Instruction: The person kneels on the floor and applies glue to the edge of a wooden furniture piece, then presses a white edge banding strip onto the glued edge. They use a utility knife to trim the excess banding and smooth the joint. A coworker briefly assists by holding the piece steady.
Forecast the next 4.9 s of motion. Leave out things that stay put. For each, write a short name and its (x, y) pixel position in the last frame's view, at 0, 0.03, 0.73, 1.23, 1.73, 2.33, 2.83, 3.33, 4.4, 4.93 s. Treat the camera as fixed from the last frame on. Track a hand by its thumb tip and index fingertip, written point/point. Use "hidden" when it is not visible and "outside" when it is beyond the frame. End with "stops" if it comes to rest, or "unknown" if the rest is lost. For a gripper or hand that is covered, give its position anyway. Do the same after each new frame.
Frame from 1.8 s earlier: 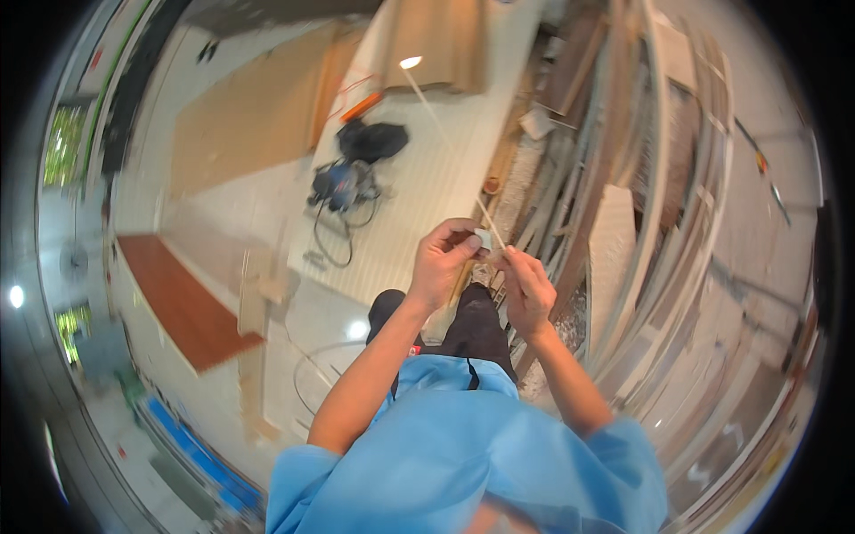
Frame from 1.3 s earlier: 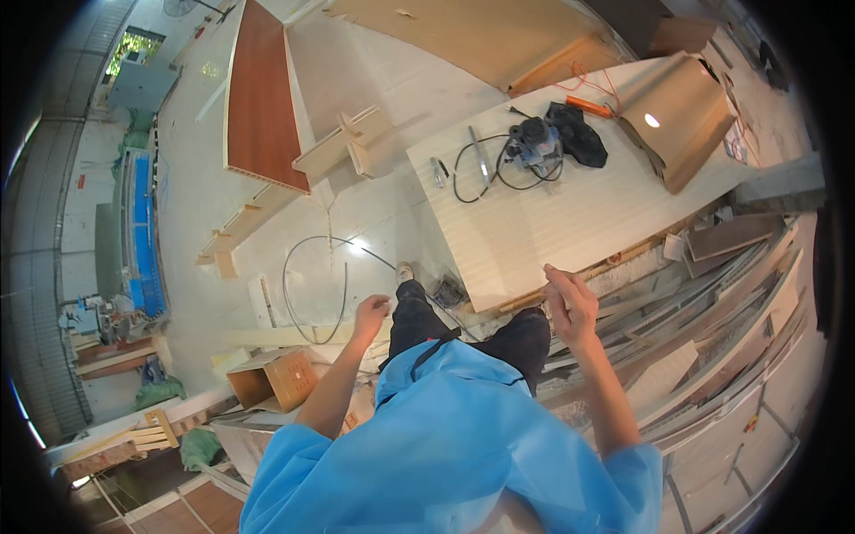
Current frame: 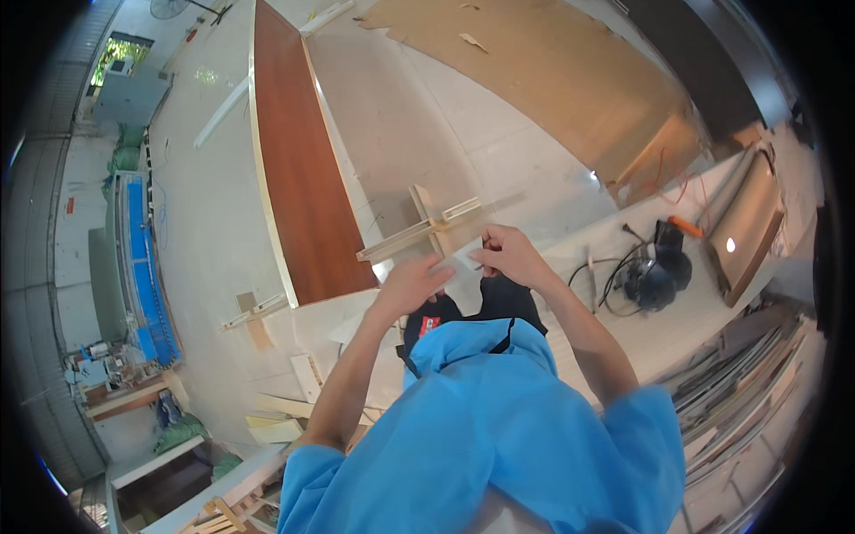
white edge banding strip: (457, 262) (456, 253) (412, 70) (383, 0) outside outside outside outside (266, 7) (311, 22)
left hand: (455, 281)/(451, 285) (449, 268)/(446, 270) (408, 77)/(416, 83) (356, 23)/(359, 30) outside outside outside outside (269, 7)/(272, 9) (312, 19)/(310, 25)
right hand: (476, 265)/(476, 261) (472, 247)/(473, 244) (432, 23)/(432, 30) outside outside outside outside outside (257, 6)/(256, 9) (308, 20)/(307, 22)

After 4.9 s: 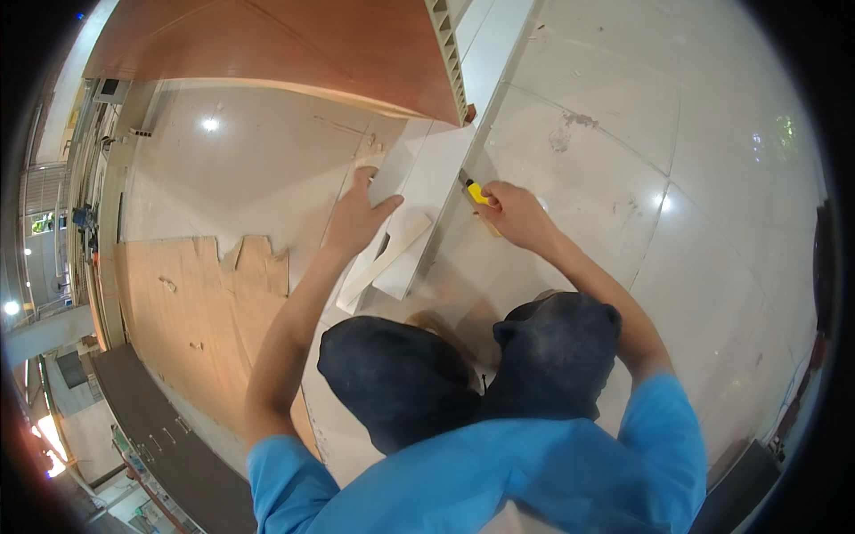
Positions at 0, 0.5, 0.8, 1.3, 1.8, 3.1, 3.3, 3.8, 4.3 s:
white edge banding strip: (387, 180) (376, 209) (383, 221) (378, 221) (385, 225) (385, 230) (386, 230) (387, 233) (381, 237)
yellow utility knife: (477, 195) (478, 199) (486, 203) (466, 189) (453, 187) (462, 196) (465, 198) (471, 205) (475, 242)
left hand: (400, 193)/(377, 166) (409, 198)/(402, 171) (417, 205)/(411, 179) (427, 202)/(419, 181) (434, 199)/(427, 179) (434, 199)/(428, 184) (434, 198)/(427, 183) (434, 198)/(426, 182) (436, 216)/(439, 206)
right hand: (481, 203)/(490, 194) (480, 222)/(488, 206) (488, 224)/(492, 216) (473, 207)/(474, 180) (466, 209)/(458, 178) (474, 224)/(456, 185) (476, 227)/(459, 189) (481, 232)/(465, 196) (458, 205)/(467, 211)

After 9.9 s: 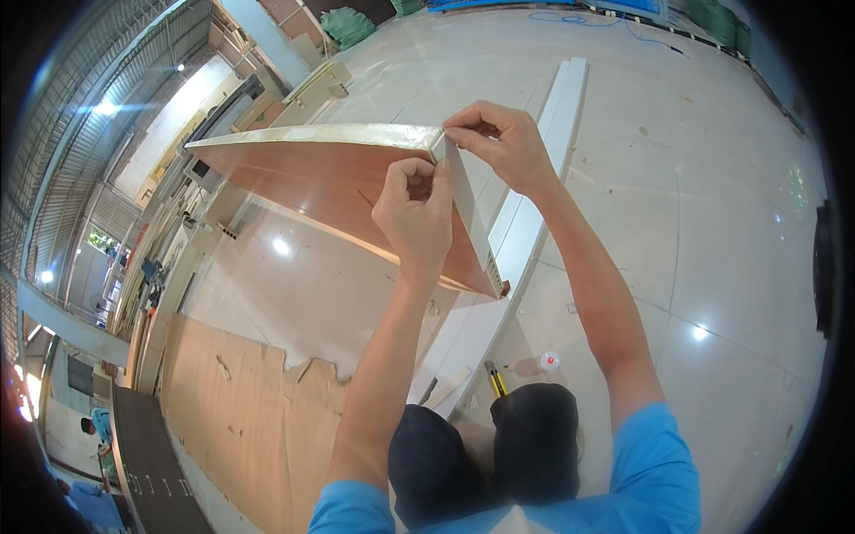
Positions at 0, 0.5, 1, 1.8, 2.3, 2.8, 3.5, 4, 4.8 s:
white edge banding strip: (464, 200) (469, 253) (473, 385) (485, 372) (470, 394) (488, 384) (483, 379) (478, 375) (475, 381)
yellow utility knife: (497, 382) (497, 382) (497, 382) (497, 382) (483, 383) (468, 341) (452, 341) stops
left hand: (442, 164)/(431, 171) (455, 209)/(443, 200) (456, 333)/(459, 332) (460, 341)/(459, 341) (445, 352)/(444, 353) (458, 344)/(455, 344) (459, 347)/(452, 343) stops
right hand: (453, 132)/(447, 128) (478, 182)/(476, 182) (467, 331)/(468, 333) (500, 394)/(513, 387) (498, 400)/(516, 398) (493, 366)/(500, 349) (483, 366)/(476, 348) (483, 371)/(472, 350) (478, 371)/(472, 352)

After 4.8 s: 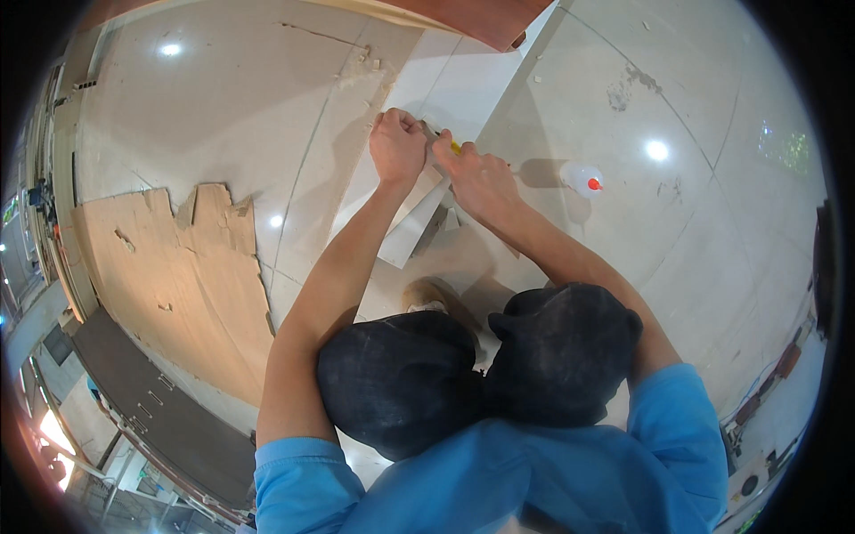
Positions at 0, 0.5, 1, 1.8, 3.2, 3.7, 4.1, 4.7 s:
white edge banding strip: (448, 179) (444, 175) (444, 178) (451, 177) (433, 191) (380, 185) (365, 180) (364, 183)
yellow utility knife: (454, 146) (454, 148) (455, 153) (467, 161) (511, 250) (521, 215) (514, 200) (503, 191)
left hand: (412, 128)/(411, 127) (413, 127)/(411, 126) (412, 128)/(411, 125) (410, 127)/(411, 125) (442, 147)/(437, 137) (433, 157)/(421, 127) stops
right hand: (457, 169)/(448, 137) (462, 171)/(449, 139) (464, 174)/(450, 142) (473, 179)/(456, 150) (484, 201)/(488, 199) (490, 193)/(500, 158) (484, 181)/(483, 141) (488, 177)/(484, 137)

